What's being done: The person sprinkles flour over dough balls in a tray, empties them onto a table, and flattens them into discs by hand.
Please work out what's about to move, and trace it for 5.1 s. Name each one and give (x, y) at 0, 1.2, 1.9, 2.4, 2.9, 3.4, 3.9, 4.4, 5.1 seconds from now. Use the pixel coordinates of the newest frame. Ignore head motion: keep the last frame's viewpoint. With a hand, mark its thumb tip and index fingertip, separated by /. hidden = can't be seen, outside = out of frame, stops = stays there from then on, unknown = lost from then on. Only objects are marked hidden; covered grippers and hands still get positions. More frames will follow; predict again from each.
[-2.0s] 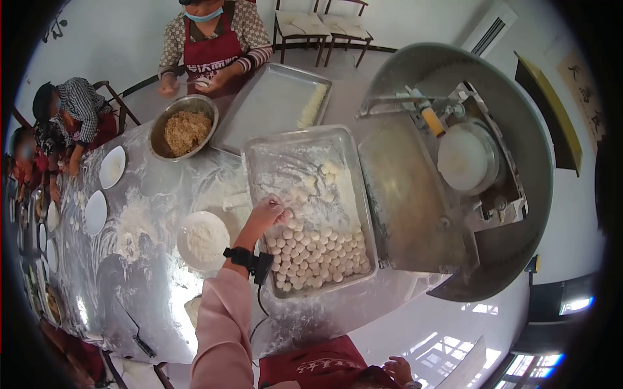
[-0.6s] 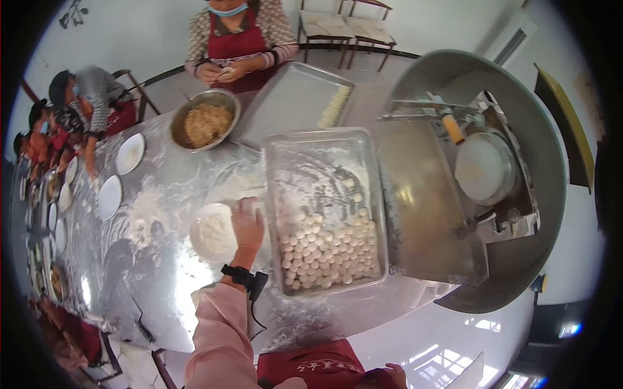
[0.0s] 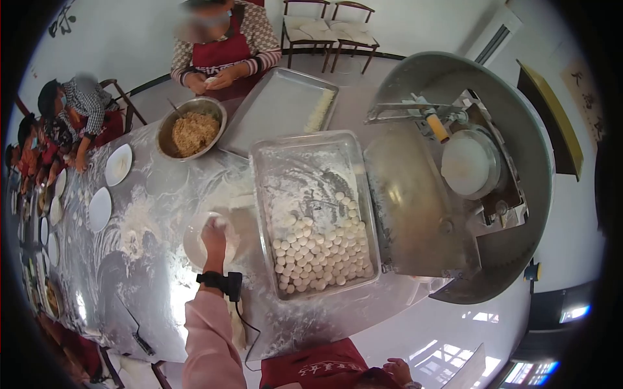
batch of small dough balls: (321, 255) (335, 252) (323, 251) (333, 242) (321, 257) stops
left hand: (224, 226)/(220, 220) (319, 208)/(318, 187) (289, 186)/(285, 170) (337, 225)/(340, 209) (285, 271)/(284, 254) (278, 350)/(274, 342) (301, 362)/(294, 355) (304, 362)/(298, 355) (320, 361)/(317, 353)
right hand: (392, 362)/(389, 359) (390, 371)/(386, 368) (391, 366)/(392, 359) (401, 361)/(398, 358) (466, 299)/(465, 294) (522, 230)/(513, 228) (519, 220)/(509, 223) (517, 218)/(508, 219) (501, 239)/(498, 240)

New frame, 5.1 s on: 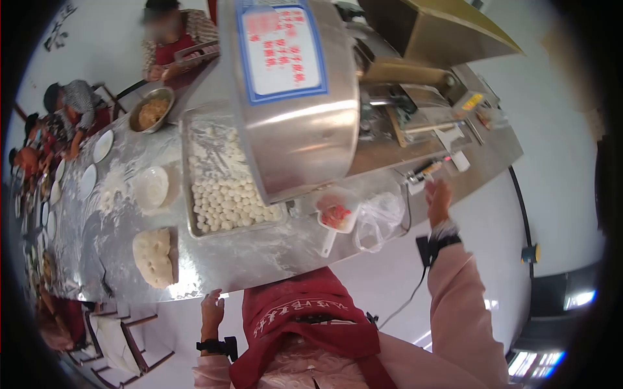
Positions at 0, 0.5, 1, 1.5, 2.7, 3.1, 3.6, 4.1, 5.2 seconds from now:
clear plastic bag: (379, 220) (376, 243) (242, 280) (153, 267) (164, 262) (153, 262) (146, 253) stops
black-handled cleaver: (103, 272) (103, 272) (103, 272) (103, 272) (103, 272) (103, 272) (103, 272) (98, 265) (211, 271)
left hand: (222, 300)/(219, 291) (209, 312)/(207, 305) (195, 315)/(190, 292) (141, 290)/(141, 280) (156, 294)/(156, 294) (128, 273)/(129, 273) (123, 253)/(123, 253) (103, 279)/(101, 280) (126, 275)/(130, 262)
right hand: (435, 179)/(432, 182) (405, 226)/(406, 222) (273, 269)/(272, 260) (142, 267)/(139, 249) (181, 259)/(182, 256) (173, 281)/(170, 278) (166, 293)/(161, 287) (177, 290)/(176, 287) (220, 279)/(223, 276)

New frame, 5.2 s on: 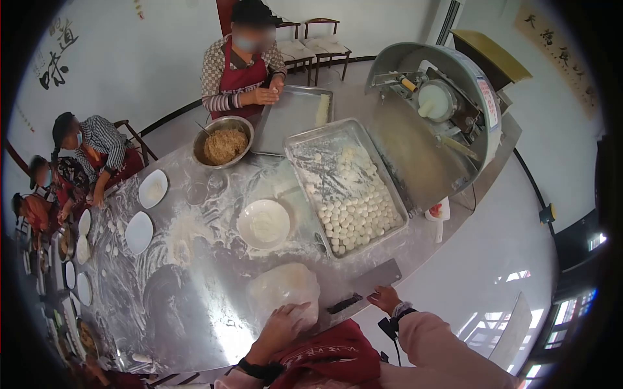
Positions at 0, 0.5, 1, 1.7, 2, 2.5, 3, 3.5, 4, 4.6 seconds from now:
handful of dough pieces: hidden hidden hidden hidden (274, 308) (257, 361) (247, 358) (253, 348) (261, 343) (277, 341)
left hand: (304, 322)/(310, 304) (291, 307)/(292, 293) (282, 321)/(279, 312) (281, 330)/(276, 319) (262, 324)/(248, 309) (246, 372)/(239, 361) (223, 380)/(224, 369) (253, 359)/(240, 352) (236, 357)/(237, 348) (235, 357)/(240, 351)
right hand: (374, 289)/(372, 286) (382, 247)/(380, 249) (359, 161)/(353, 146) (339, 179)/(333, 180) (273, 304)/(263, 301) (256, 362)/(253, 361) (242, 362)/(232, 362) (249, 355)/(241, 346) (263, 343)/(252, 342) (265, 333)/(261, 337)

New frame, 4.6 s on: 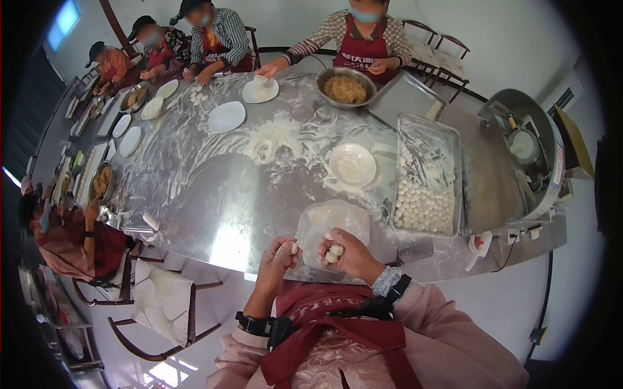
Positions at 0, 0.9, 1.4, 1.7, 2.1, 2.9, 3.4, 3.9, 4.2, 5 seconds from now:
handful of dough pieces: (331, 253) (341, 217) (365, 165) (356, 156) (352, 153) (350, 153) (363, 147) hidden hidden hidden
left hand: (289, 244)/(296, 242) (354, 215)/(344, 210) (349, 176)/(347, 170) (348, 165)/(348, 160) (341, 165)/(340, 148) (313, 186)/(315, 179) (315, 185)/(317, 178) (328, 175)/(330, 168) (330, 151)/(332, 144) (412, 119)/(416, 110)
right hand: (333, 236)/(323, 240) (349, 202)/(345, 199) (376, 167)/(377, 162) (381, 168)/(381, 161) (359, 166)/(361, 153) (347, 169)/(343, 155) (359, 158)/(363, 150) (384, 163)/(384, 153) (358, 167)/(355, 160) (423, 239)/(424, 242)

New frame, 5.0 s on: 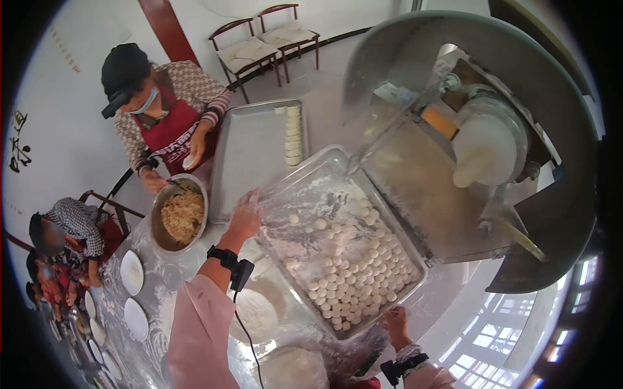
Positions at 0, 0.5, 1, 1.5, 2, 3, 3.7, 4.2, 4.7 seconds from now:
floury metal tray: (336, 243) (261, 321) (225, 383) outside outside outside outside outside outside
batch of small dough balls: (356, 277) (305, 323) (236, 388) outside outside outside outside outside outside
left hand: (259, 208)/(254, 187) (174, 337)/(170, 342) outside outside outside outside outside outside outside
right hand: (386, 311)/(391, 308) (377, 327)/(382, 331) (326, 361)/(331, 361) outside outside outside outside outside outside

